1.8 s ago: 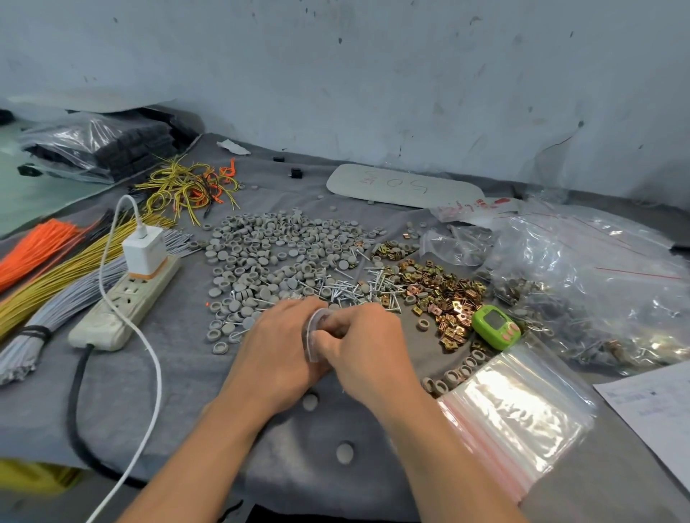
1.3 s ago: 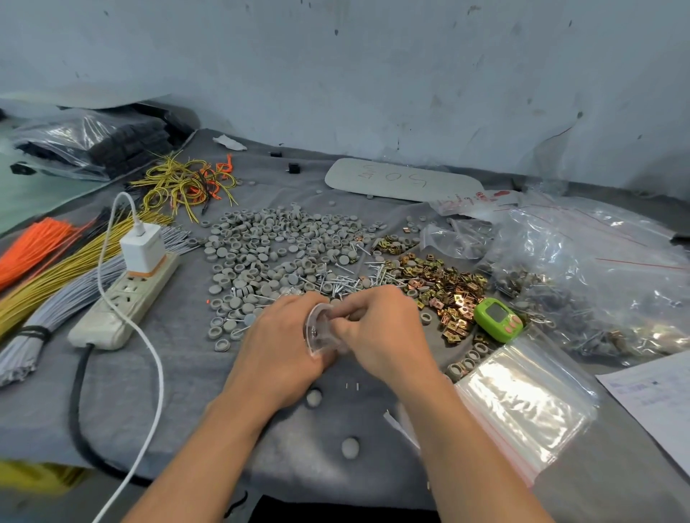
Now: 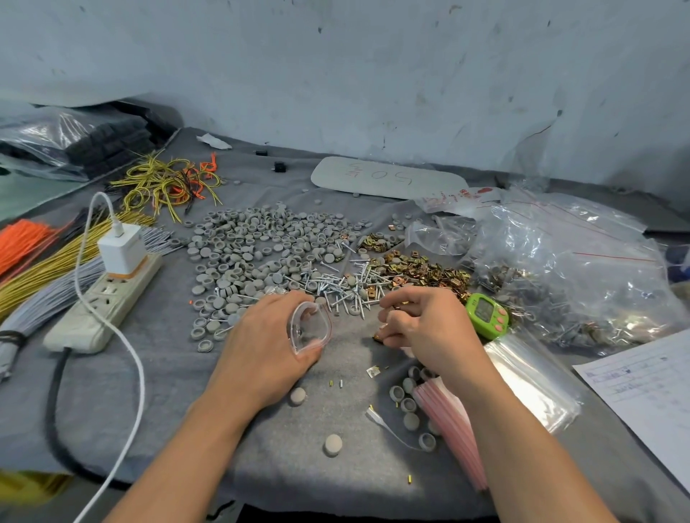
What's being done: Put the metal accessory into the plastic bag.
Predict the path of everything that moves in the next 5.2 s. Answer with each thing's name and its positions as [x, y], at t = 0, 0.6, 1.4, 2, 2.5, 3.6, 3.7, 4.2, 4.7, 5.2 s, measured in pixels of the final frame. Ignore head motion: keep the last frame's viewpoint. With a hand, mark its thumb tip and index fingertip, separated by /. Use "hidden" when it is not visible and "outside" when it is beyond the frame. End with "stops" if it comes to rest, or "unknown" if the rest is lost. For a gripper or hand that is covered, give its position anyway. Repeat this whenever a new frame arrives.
small clear zip bag with nails: [308, 328] [310, 328] [292, 342] [295, 331] [298, 321] stops
interlocked brass metal clips: [385, 321] [365, 305] [328, 318] [340, 327] [373, 331] [391, 344] [391, 342] [385, 330] [378, 333] [383, 348]
left hand: [323, 345]/[316, 310] [323, 340]/[314, 315] [325, 338]/[322, 311] [322, 335]/[332, 303] [372, 339]/[374, 318] [392, 353]/[391, 336] [392, 349]/[390, 334] [381, 336]/[379, 325] [371, 330]/[371, 331] [384, 355]/[389, 340]
right hand: [396, 319]/[380, 310] [358, 327]/[347, 299] [318, 333]/[323, 322] [351, 340]/[329, 332] [379, 339]/[368, 339] [393, 356]/[395, 347] [391, 352]/[395, 343] [382, 338]/[388, 330] [383, 337]/[386, 332] [391, 362]/[390, 354]

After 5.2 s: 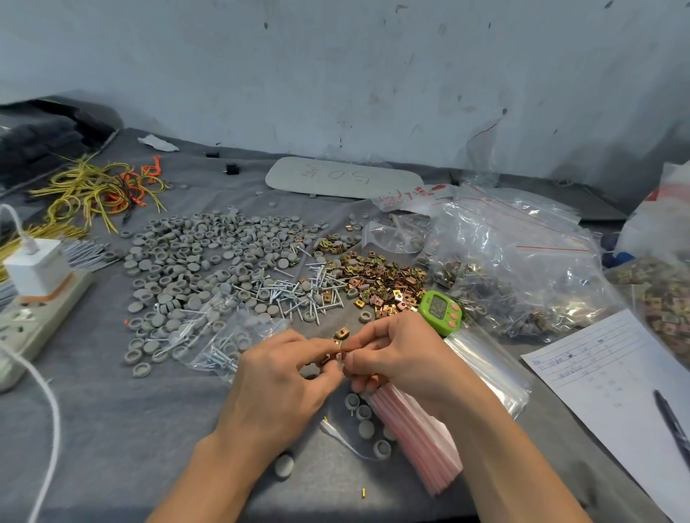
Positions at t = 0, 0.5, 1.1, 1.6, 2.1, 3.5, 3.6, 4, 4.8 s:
small clear zip bag with nails: [232, 341] [232, 341] [232, 341] [252, 348] [264, 334] [279, 341] [280, 343] [265, 341] [280, 337]
interlocked brass metal clips: [335, 356] [326, 335] hidden hidden hidden hidden hidden hidden hidden
left hand: [335, 363]/[341, 347] [324, 335]/[324, 321] [331, 336]/[319, 302] [236, 384]/[285, 300] [275, 371]/[295, 294] [267, 377]/[292, 289] [270, 375]/[295, 291] [276, 362]/[289, 285] [269, 370]/[290, 286]
right hand: [344, 369]/[343, 361] [333, 326]/[325, 338] [326, 336]/[315, 338] [372, 323]/[353, 305] [312, 325]/[305, 328] [355, 313]/[347, 319] [336, 313]/[327, 325] [271, 326]/[261, 331] [348, 341]/[347, 338]

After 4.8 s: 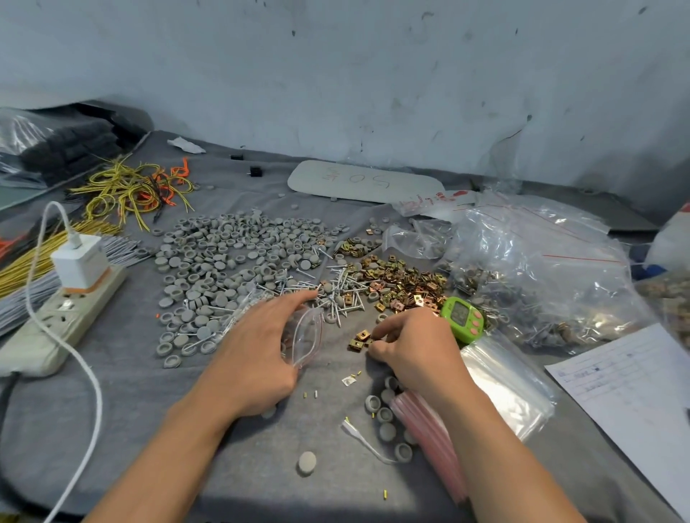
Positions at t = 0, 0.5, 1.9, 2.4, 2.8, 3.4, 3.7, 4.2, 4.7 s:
small clear zip bag with nails: [304, 336] [304, 336] [290, 331] [274, 338] stops
brass metal clip: hidden hidden [361, 341] [384, 342] hidden hidden hidden hidden hidden
left hand: [291, 368]/[315, 287] [303, 358]/[316, 288] [315, 323]/[314, 304] [385, 354]/[392, 332] [387, 362]/[392, 332] [394, 341]/[385, 359] [386, 340]/[389, 329] [371, 338]/[378, 312] [320, 307]/[340, 274]
right hand: [369, 344]/[368, 341] [323, 328]/[317, 329] [369, 325]/[356, 334] [392, 341]/[374, 336] [385, 344]/[372, 341] [428, 321]/[415, 323] [410, 333]/[395, 320] [391, 314]/[387, 329] [341, 333]/[337, 330]

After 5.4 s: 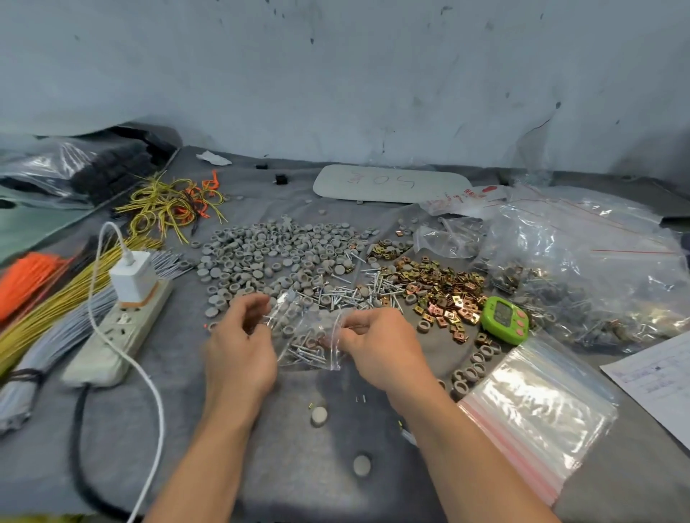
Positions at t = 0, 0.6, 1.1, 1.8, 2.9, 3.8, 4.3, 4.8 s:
small clear zip bag with nails: [307, 338] [323, 338] [349, 351] [363, 361] [359, 355] [363, 363] stops
brass metal clip: hidden hidden hidden hidden hidden hidden [445, 324] [432, 310]
left hand: [260, 328]/[273, 299] [266, 332]/[276, 304] [291, 334]/[303, 310] [368, 376]/[377, 366] [327, 357]/[352, 324] [326, 356]/[359, 343] [328, 365]/[360, 360] [326, 365]/[358, 360]
right hand: [334, 331]/[328, 333] [367, 339]/[357, 348] [430, 364]/[393, 376] [369, 362]/[359, 348] [395, 342]/[380, 348] [461, 344]/[434, 337] [460, 319]/[440, 326] [430, 328]/[423, 305]

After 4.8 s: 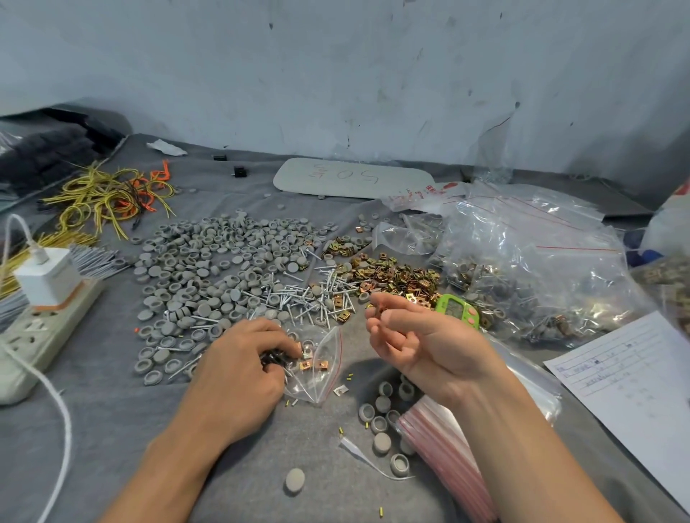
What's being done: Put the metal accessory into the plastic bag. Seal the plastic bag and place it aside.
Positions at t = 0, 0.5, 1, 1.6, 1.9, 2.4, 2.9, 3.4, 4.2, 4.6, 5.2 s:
small clear zip bag with nails: [310, 364] [312, 363] [312, 364] [312, 363] [312, 363] [312, 364] [303, 365] [310, 364] [321, 350] [323, 329] [322, 337]
brass metal clip: [377, 310] [359, 309] [354, 322] [358, 321] [359, 321] [355, 354] [316, 352] [321, 361] hidden hidden hidden
left hand: [269, 369]/[302, 363] [267, 372]/[300, 364] [269, 370]/[300, 364] [271, 370]/[301, 363] [272, 370]/[301, 365] [269, 369]/[302, 363] [267, 375]/[299, 365] [272, 368]/[299, 364] [295, 359]/[317, 323] [292, 288]/[291, 259] [307, 296]/[306, 290]
right hand: [374, 328]/[367, 304] [355, 306]/[343, 305] [351, 336]/[336, 316] [357, 333]/[335, 313] [363, 340]/[340, 314] [364, 357]/[346, 345] [323, 358]/[313, 350] [365, 339]/[335, 306] [345, 321]/[339, 322] [360, 286]/[361, 276] [349, 301]/[351, 285]

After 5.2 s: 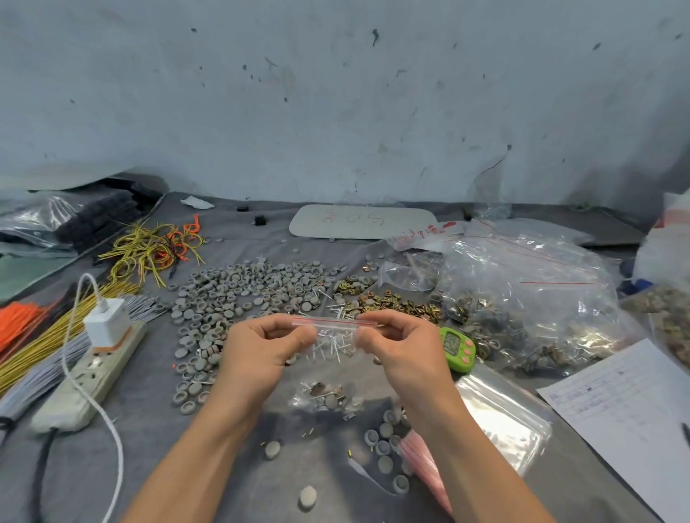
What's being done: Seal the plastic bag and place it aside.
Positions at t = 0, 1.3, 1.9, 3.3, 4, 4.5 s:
small clear zip bag with nails: [329, 369] [331, 370] [331, 370] [339, 373] stops
left hand: [316, 334]/[315, 328] [340, 339]/[337, 338] [343, 337]/[341, 334] [347, 338]/[347, 334] [347, 341]/[347, 334] [352, 345]/[347, 339]
right hand: [352, 337]/[352, 324] [345, 340]/[342, 336] [342, 338]/[339, 332] [347, 339]/[347, 335] [349, 345]/[350, 339] [348, 346]/[349, 343]

